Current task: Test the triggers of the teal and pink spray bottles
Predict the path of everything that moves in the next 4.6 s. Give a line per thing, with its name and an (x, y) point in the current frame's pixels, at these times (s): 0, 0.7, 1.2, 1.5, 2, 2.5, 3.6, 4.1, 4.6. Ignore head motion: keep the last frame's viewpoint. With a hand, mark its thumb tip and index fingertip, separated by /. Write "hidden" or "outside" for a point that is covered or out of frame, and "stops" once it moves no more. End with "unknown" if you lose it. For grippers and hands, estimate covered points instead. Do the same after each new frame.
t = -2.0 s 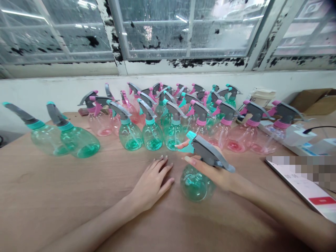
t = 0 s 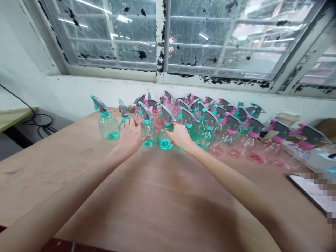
teal spray bottle with grey trigger head: (167, 133) (179, 155) (227, 175) (256, 187) (253, 184) (247, 165) (249, 166) stops
left hand: (152, 133)/(143, 124) (158, 142)/(153, 132) (225, 192)/(217, 159) (253, 210)/(245, 173) (243, 211)/(233, 170) (210, 177)/(206, 162) stops
right hand: (163, 130)/(170, 126) (175, 156)/(183, 149) (234, 182)/(227, 163) (266, 187)/(251, 158) (250, 168)/(242, 155) (238, 151)/(231, 145) (240, 152)/(237, 154) (240, 155)/(235, 145) (241, 153)/(237, 153)

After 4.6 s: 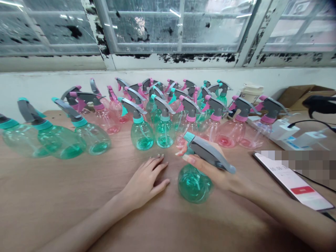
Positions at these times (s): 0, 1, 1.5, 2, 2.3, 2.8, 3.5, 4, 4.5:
teal spray bottle with grey trigger head: (196, 173) (195, 171) (196, 172) (196, 172) (196, 172) (197, 174) (197, 173) (198, 177) (192, 183)
right hand: (183, 158)/(181, 158) (183, 156)/(178, 147) (185, 156)/(186, 157) (183, 158)/(177, 144) (184, 158)/(181, 152) (182, 161)/(178, 150) (184, 160)/(176, 151) (183, 164)/(179, 156) (180, 179)/(177, 146)

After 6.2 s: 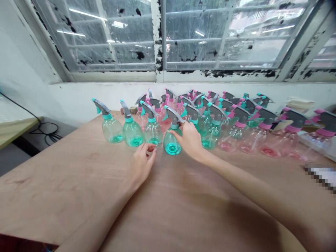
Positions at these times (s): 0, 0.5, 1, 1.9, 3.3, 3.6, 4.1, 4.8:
teal spray bottle with grey trigger head: (173, 136) (170, 131) (171, 126) stops
teal spray bottle with grey trigger head: (193, 123) (193, 123) (193, 123) (219, 154) (268, 161) (267, 158) (272, 156) (272, 156)
left hand: (155, 149)/(156, 149) (156, 151)/(158, 151) (159, 150)/(159, 150) (198, 174)/(193, 157) (228, 177)/(226, 155) (225, 173)/(223, 156) (223, 170)/(222, 157) (222, 169)/(222, 155)
right hand: (170, 130)/(176, 126) (167, 124)/(172, 119) (194, 129)/(198, 124) (215, 161)/(226, 150) (258, 150)/(244, 136) (256, 149)/(244, 140) (258, 144)/(248, 139) (258, 143)/(249, 140)

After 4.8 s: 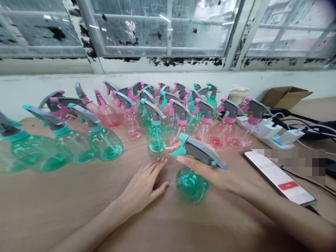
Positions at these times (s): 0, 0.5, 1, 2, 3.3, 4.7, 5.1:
right hand: (179, 160)/(173, 155) (179, 161)/(170, 154) (179, 160)/(176, 156) (180, 159)/(176, 156) (181, 161)/(172, 142) (190, 174)/(188, 138) (188, 186)/(195, 148)

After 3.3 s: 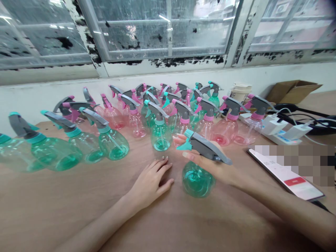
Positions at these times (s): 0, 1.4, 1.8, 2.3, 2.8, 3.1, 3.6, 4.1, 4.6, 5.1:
teal spray bottle with grey trigger head: (200, 169) (201, 169) (197, 173) (181, 169) (139, 144) (137, 140) (136, 137) stops
teal spray bottle with grey trigger head: (161, 132) (161, 132) (161, 132) (161, 132) (161, 132) (161, 132) (161, 132) (159, 139) (182, 178) (210, 196)
left hand: (172, 181)/(172, 166) (171, 180)/(172, 166) (171, 180)/(171, 167) (153, 182)/(157, 173) (117, 178)/(119, 176) (118, 179)/(120, 177) (117, 176)/(119, 175) (117, 177)/(119, 176) (171, 209)/(163, 170) (210, 236)/(200, 179)
right hand: (184, 157)/(176, 140) (193, 168)/(191, 136) (192, 180)/(197, 145) (180, 189)/(186, 158) (131, 156)/(144, 136) (128, 148)/(142, 129) (158, 140)/(165, 128) (152, 144)/(166, 128) (176, 198)/(187, 166) (206, 227)/(216, 191)

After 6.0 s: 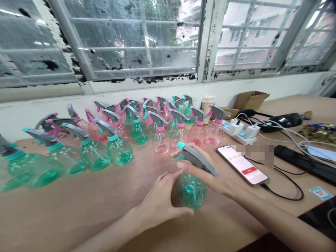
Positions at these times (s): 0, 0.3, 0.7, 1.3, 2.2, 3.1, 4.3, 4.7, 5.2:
teal spray bottle with grey trigger head: (192, 181) (189, 177) (171, 168) (164, 166) (165, 165) (163, 166) stops
left hand: (194, 217)/(187, 172) (176, 205)/(173, 170) (162, 193)/(160, 169) stops
right hand: (179, 166)/(178, 158) (182, 165)/(178, 152) (165, 157)/(160, 154) (156, 159)/(153, 155) (156, 155)/(154, 153) (158, 155)/(161, 156) (157, 157)/(154, 151) (156, 158)/(155, 153) (157, 158)/(156, 157)

